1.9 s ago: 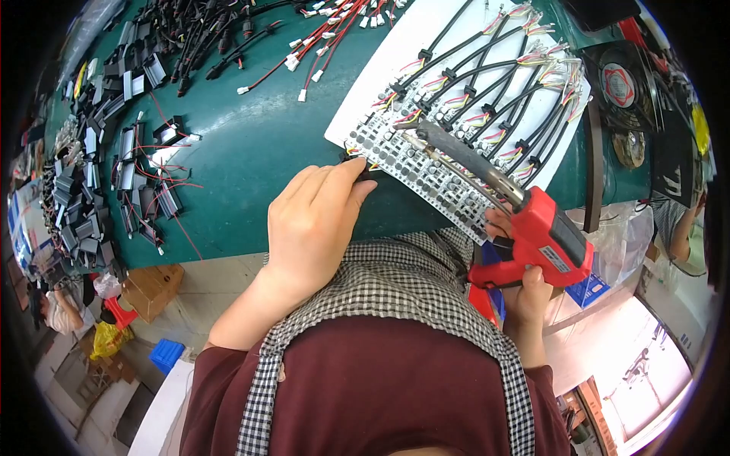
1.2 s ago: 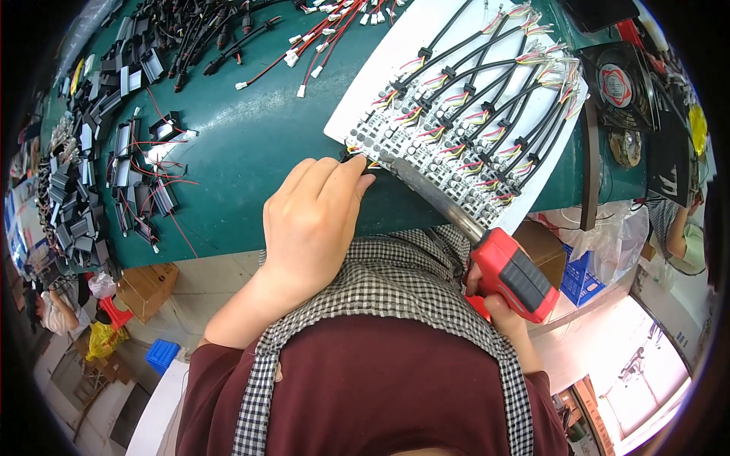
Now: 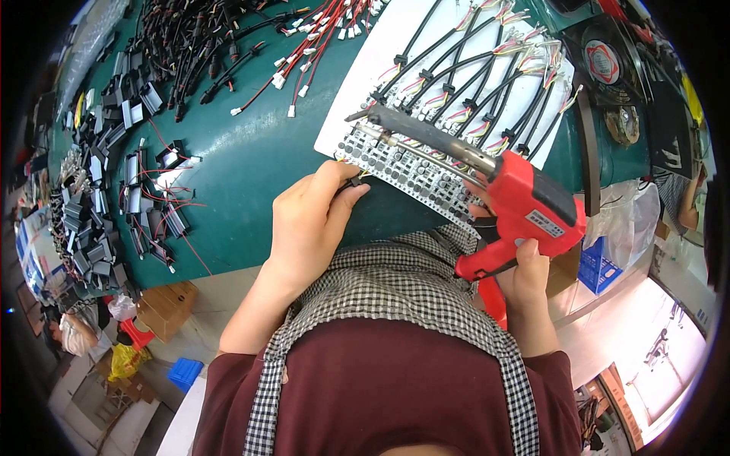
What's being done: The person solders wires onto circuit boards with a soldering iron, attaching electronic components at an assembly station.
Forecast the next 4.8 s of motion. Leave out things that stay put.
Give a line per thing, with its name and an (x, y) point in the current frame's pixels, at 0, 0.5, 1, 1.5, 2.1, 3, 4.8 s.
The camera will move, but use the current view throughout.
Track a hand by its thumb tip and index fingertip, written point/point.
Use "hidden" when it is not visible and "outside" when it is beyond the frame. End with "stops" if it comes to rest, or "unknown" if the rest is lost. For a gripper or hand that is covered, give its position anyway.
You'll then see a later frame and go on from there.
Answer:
red soldering gun: (519, 196) (513, 192) (534, 213) (505, 262) (496, 257) (536, 194) (504, 261)
right hand: (531, 245)/(500, 175) (527, 241)/(498, 173) (546, 258)/(515, 183) (485, 314)/(489, 246) (473, 306)/(481, 247) (559, 230)/(507, 181) (482, 308)/(483, 247)

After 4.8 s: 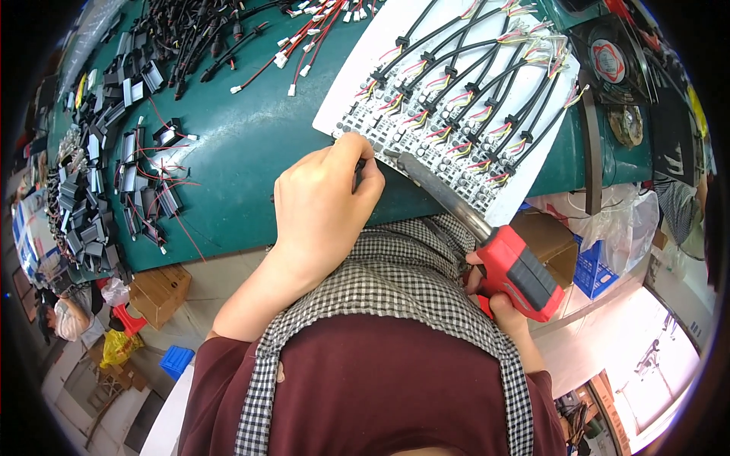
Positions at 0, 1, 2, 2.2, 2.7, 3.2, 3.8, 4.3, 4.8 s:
red soldering gun: (503, 253) (557, 175) (577, 195) (577, 198) (514, 150) (510, 143) (505, 138) stops
short black connector cable: (233, 50) (233, 50) (231, 25) (300, 98) (426, 211) (428, 209) (427, 206) (420, 208) (419, 208)
right hand: (479, 301)/(482, 239) (576, 212)/(542, 153) (588, 230)/(561, 181) (577, 246)/(557, 195) (446, 228)/(470, 176) (452, 217)/(469, 169) (451, 215)/(463, 164) (452, 220)/(468, 170) (451, 224)/(467, 170)

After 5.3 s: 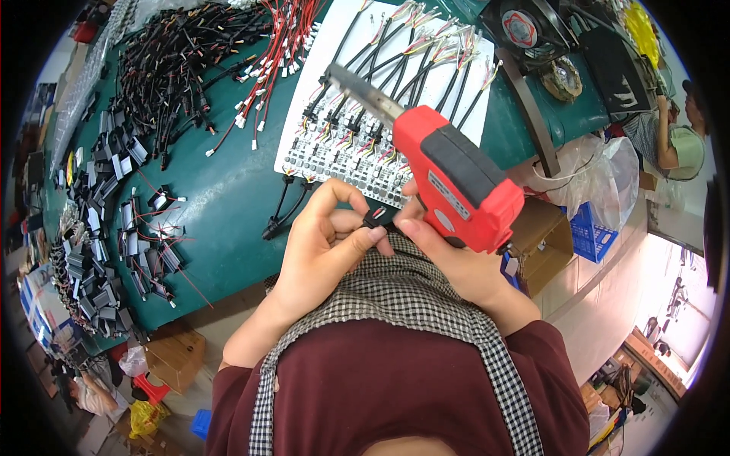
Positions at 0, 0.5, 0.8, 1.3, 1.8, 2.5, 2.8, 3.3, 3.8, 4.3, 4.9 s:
red soldering gun: (433, 152) (418, 137) (414, 139) (431, 131) (413, 137) (410, 137) (433, 135) (488, 218) (482, 225) (475, 230) (480, 226)
short black connector cable: (371, 220) (374, 219) (377, 223) (372, 217) (379, 224) (372, 219) (340, 221) (321, 203) stops
left hand: (374, 225)/(362, 211) (374, 220)/(383, 226) (376, 222)/(380, 236) (369, 219)/(376, 223) (373, 221)/(382, 234) (375, 226)/(376, 221) (345, 228)/(335, 214) (329, 204)/(316, 197) stops
right hand: (404, 225)/(410, 172) (394, 218)/(391, 173) (397, 222)/(394, 168) (395, 214)/(400, 151) (399, 220)/(399, 159) (390, 214)/(420, 122) (403, 219)/(411, 156) (482, 270)/(457, 220) (471, 276)/(457, 233) (456, 275)/(453, 247) (455, 277)/(455, 237)

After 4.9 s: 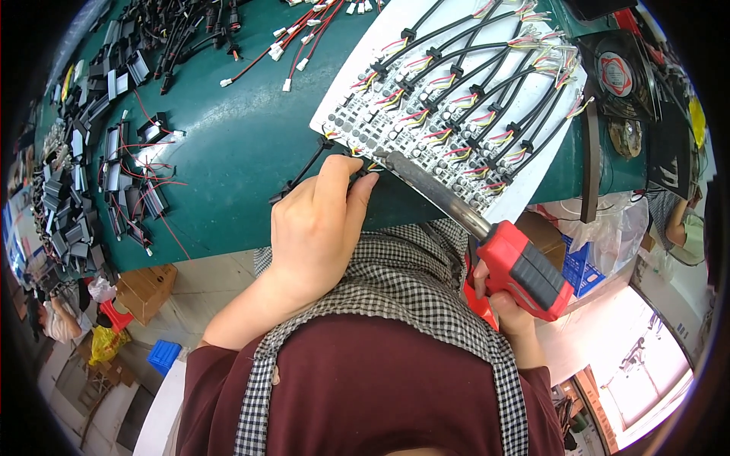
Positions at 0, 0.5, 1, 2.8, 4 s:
red soldering gun: (508, 250) (521, 249) (524, 250) (511, 254) (529, 228)
right hand: (467, 293)/(479, 251) (513, 304)/(489, 244) (517, 306)/(493, 245) (474, 293)/(482, 265) (526, 279)/(511, 212)

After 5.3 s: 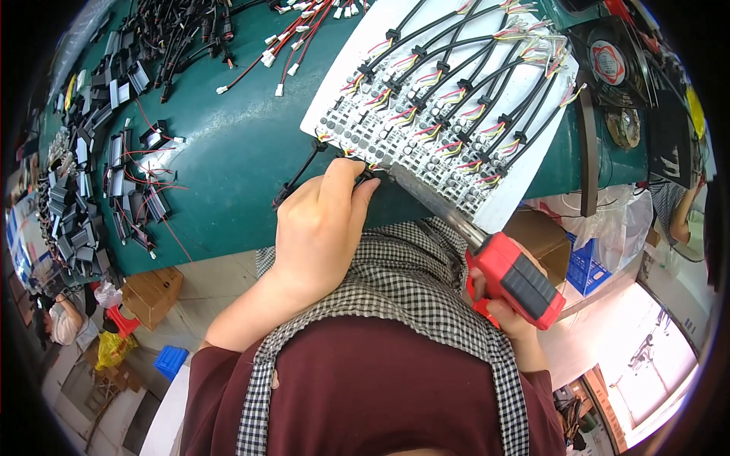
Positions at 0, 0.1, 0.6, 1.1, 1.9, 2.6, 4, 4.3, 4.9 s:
red soldering gun: (498, 260) (513, 260) (502, 257) (518, 253) (513, 261) (496, 262) (520, 259) (546, 258) (568, 250)
short black connector cable: (362, 178) (361, 178) (362, 178) (364, 177) (361, 179) (366, 177) (363, 177) (358, 183) (346, 196)
left hand: (368, 185)/(357, 169) (368, 186)/(357, 169) (368, 186)/(357, 169) (367, 185)/(359, 170) (374, 179)/(355, 168) (375, 176)/(353, 170) (365, 173)/(348, 168) (380, 172)/(364, 167) (266, 81)/(252, 96)
right hand: (474, 304)/(491, 247) (478, 303)/(491, 251) (476, 305)/(496, 244) (479, 289)/(487, 261) (496, 312)/(496, 240) (462, 306)/(479, 256) (507, 307)/(493, 246) (529, 304)/(508, 247) (555, 283)/(538, 240)

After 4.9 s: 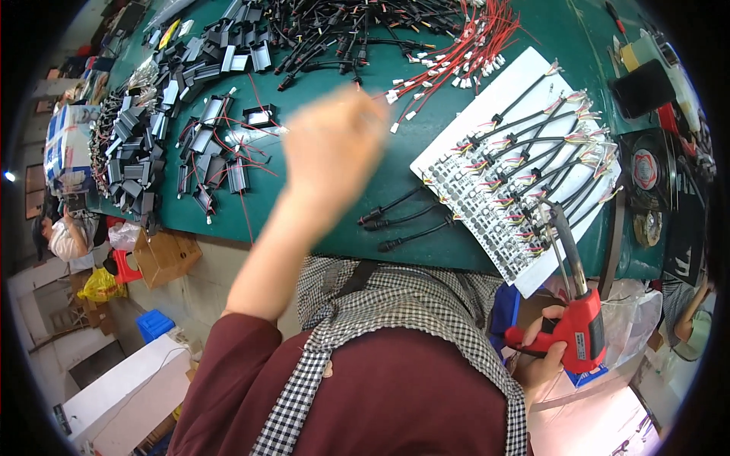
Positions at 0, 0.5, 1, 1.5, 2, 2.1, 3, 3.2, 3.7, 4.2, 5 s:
red soldering gun: (579, 319) (585, 319) (566, 298) (544, 324) (522, 324) (518, 323) (553, 321) (555, 322) (553, 318) (552, 251) (545, 249)
short black connector cable: hidden (289, 28) (408, 232) (432, 250) (439, 256) (440, 257) (445, 250) (444, 251) (440, 246) (480, 284) (477, 286)
left hand: (385, 114)/(367, 122) (289, 33)/(286, 21) (424, 223)/(433, 201) (424, 234)/(449, 217) (425, 236)/(450, 219) (425, 235)/(451, 218) (428, 235)/(451, 217) (427, 237)/(451, 218) (427, 236)/(452, 218) (476, 287)/(469, 297) (476, 292)/(466, 299)
right hand: (565, 343)/(556, 309) (568, 352)/(567, 307) (523, 331)/(538, 286) (520, 357)/(531, 302) (491, 356)/(506, 314) (485, 356)/(500, 316) (530, 357)/(525, 310) (534, 358)/(529, 313) (535, 353)/(532, 305) (498, 296)/(516, 262) (492, 294)/(514, 257)

